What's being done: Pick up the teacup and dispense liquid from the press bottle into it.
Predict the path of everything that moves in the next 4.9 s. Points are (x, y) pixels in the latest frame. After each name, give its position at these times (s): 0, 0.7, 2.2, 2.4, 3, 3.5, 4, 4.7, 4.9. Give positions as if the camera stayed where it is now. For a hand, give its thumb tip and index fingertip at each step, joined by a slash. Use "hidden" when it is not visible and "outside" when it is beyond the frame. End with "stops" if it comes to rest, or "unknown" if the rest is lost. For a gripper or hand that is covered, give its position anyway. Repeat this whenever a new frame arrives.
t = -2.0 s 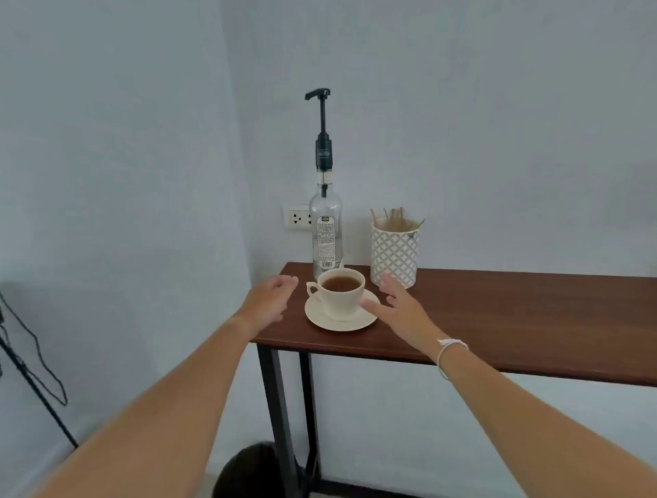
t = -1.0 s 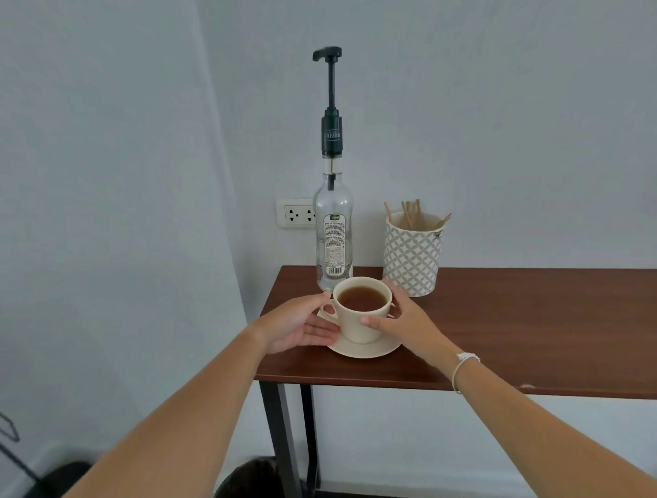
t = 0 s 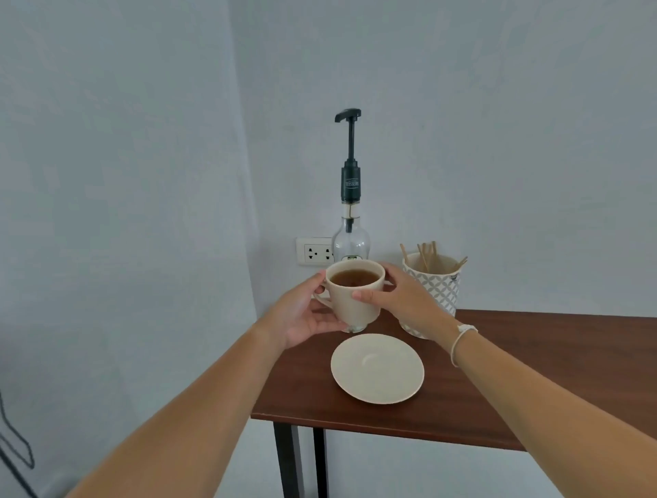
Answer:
cream teacup: (355, 292) (316, 229) (323, 181) (330, 176) (332, 173) (335, 168) (336, 167) (337, 174) (336, 175)
black bottle pump head: (350, 114) (350, 114) (350, 114) (350, 114) (346, 117) (345, 119) (344, 123) (344, 134) (344, 137)
left hand: (332, 274)/(334, 287) (293, 205)/(291, 224) (297, 159)/(298, 172) (302, 153)/(303, 166) (304, 151)/(305, 164) (308, 146)/(305, 160) (310, 144)/(307, 160) (310, 151)/(306, 166) (308, 152)/(304, 168)
right hand: (352, 293)/(359, 269) (312, 219)/(321, 208) (371, 89)/(369, 124) (354, 90)/(352, 119) (344, 114)/(339, 126) (343, 113)/(339, 126) (342, 115)/(336, 130) (342, 129)/(335, 143) (343, 133)/(337, 145)

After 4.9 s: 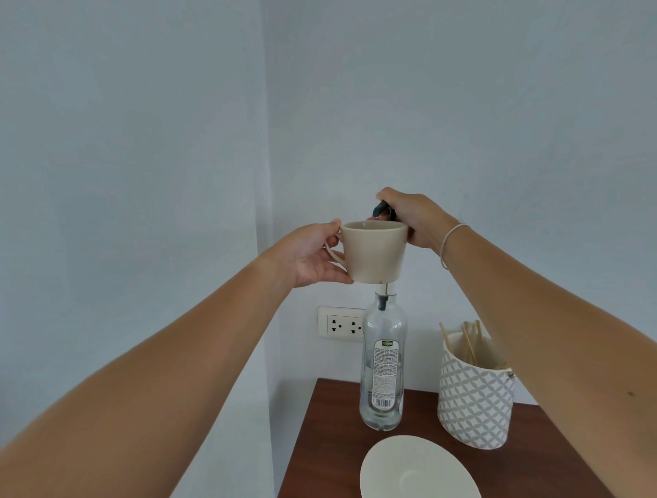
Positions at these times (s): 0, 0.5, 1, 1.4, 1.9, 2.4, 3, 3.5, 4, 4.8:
black bottle pump head: (382, 207) (382, 212) (385, 197) (384, 193) (383, 201) (382, 209) (382, 213) (384, 196) (384, 195) (387, 210)
right hand: (380, 202)/(375, 216) (376, 205)/(378, 216) (380, 188)/(379, 205) (379, 186)/(376, 204) (379, 193)/(376, 209) (378, 204)/(374, 220) (377, 207)/(375, 221) (377, 190)/(376, 209) (379, 188)/(378, 207) (380, 202)/(382, 214)

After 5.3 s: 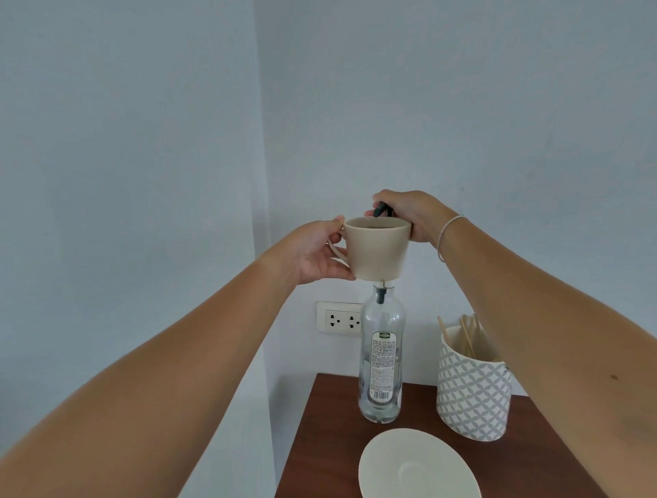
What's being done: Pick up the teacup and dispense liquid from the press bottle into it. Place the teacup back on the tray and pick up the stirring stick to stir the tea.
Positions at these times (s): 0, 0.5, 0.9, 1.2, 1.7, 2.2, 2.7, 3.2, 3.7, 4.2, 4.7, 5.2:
cream teacup: (377, 249) (373, 250) (370, 251) (375, 258) (386, 294) (408, 380) (417, 433) (419, 447) (419, 452) (418, 459) stops
black bottle pump head: (382, 208) (380, 188) (381, 181) stops
left hand: (346, 221)/(343, 239) (341, 223)/(339, 241) (338, 223)/(335, 242) (343, 228)/(340, 250) (353, 262)/(351, 283) (374, 343)/(383, 366) (383, 400)/(401, 417) (387, 412)/(402, 423) (386, 417)/(401, 422) (384, 424)/(402, 433) (371, 400)/(378, 419) (425, 346)/(427, 350)
right hand: (374, 204)/(374, 213) (371, 174)/(372, 197) (381, 164)/(377, 196) (404, 206)/(396, 215) (406, 286)/(388, 272) (429, 379)/(412, 352) (437, 449)/(419, 405) (436, 461)/(423, 418) (435, 467)/(421, 423) (431, 472)/(423, 431) (464, 465)/(465, 424) outside/(510, 457)

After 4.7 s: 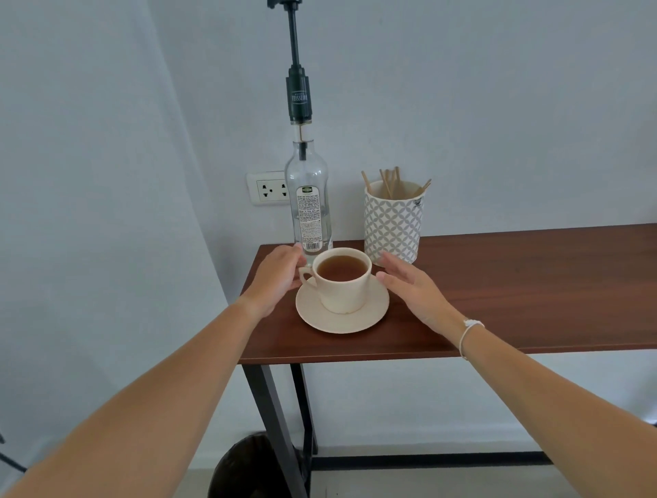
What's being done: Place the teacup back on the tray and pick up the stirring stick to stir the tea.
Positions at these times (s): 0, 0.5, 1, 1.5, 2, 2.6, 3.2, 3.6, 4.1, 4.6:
wooden stirring stick: hidden hidden hidden hidden (409, 178) (364, 167) (325, 198) (330, 228) (328, 238) (332, 233)
left hand: (300, 244)/(307, 257) (340, 185)/(344, 192) (407, 182)/(403, 175) (421, 187)/(422, 187) (406, 155)/(406, 159) (336, 125)/(340, 125) (289, 145)/(296, 147) (315, 183)/(319, 185) (316, 192)/(320, 194) (316, 193)/(319, 196)
right hand: (375, 275)/(379, 252) (403, 296)/(415, 272) stops

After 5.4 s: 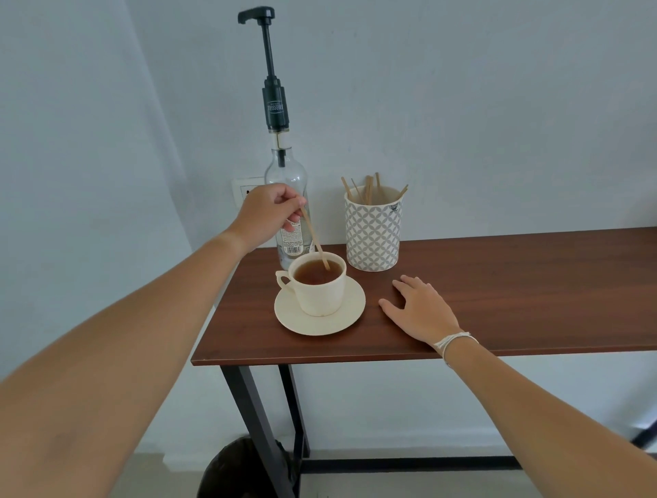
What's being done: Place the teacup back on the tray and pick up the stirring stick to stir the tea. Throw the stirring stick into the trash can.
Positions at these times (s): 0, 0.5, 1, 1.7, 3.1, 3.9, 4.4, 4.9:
wooden stirring stick: (316, 239) (299, 242) (299, 236) (310, 234) (295, 247) (287, 243) (274, 244) (232, 241)
left hand: (300, 199)/(303, 202) (286, 202)/(289, 205) (284, 196)/(287, 200) (294, 194)/(297, 199) (275, 198)/(280, 206) (262, 188)/(271, 195) (243, 184)/(252, 188) (183, 177)/(196, 181)
right hand: (381, 298)/(394, 278) (381, 299)/(393, 278) (381, 298)/(394, 278) (381, 297)/(393, 278) (382, 298)/(394, 279) (383, 298)/(394, 279) (383, 299)/(393, 280) (362, 271)/(368, 252)

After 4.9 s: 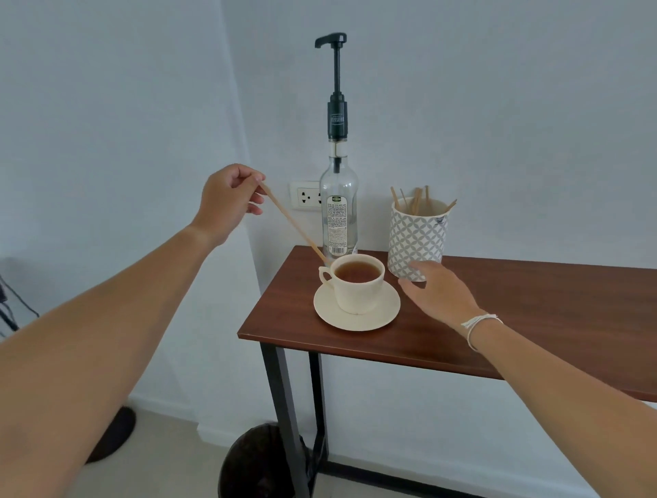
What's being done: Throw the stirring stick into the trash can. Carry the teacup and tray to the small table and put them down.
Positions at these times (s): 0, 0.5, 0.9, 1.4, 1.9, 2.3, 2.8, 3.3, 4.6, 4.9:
wooden stirring stick: (294, 222) (216, 233) (128, 286) (123, 319) (175, 352) (188, 360) (193, 445) (193, 445) hidden hidden
left hand: (255, 175)/(264, 179) (169, 185)/(178, 189) (111, 241)/(120, 245) (148, 295)/(152, 297) (185, 339)/(190, 338) (198, 350)/(202, 348) (203, 357)/(208, 354) (205, 335)/(210, 332) (317, 250)/(321, 253) (322, 273)/(326, 277)
right hand: (400, 277)/(409, 260) (308, 254)/(305, 245) (235, 329)/(243, 308) (227, 333)/(242, 308) (230, 332)/(245, 309) (231, 332)/(244, 309) (230, 332)/(244, 309) (232, 332)/(246, 309) (403, 252)/(407, 261) (401, 273)/(402, 302)

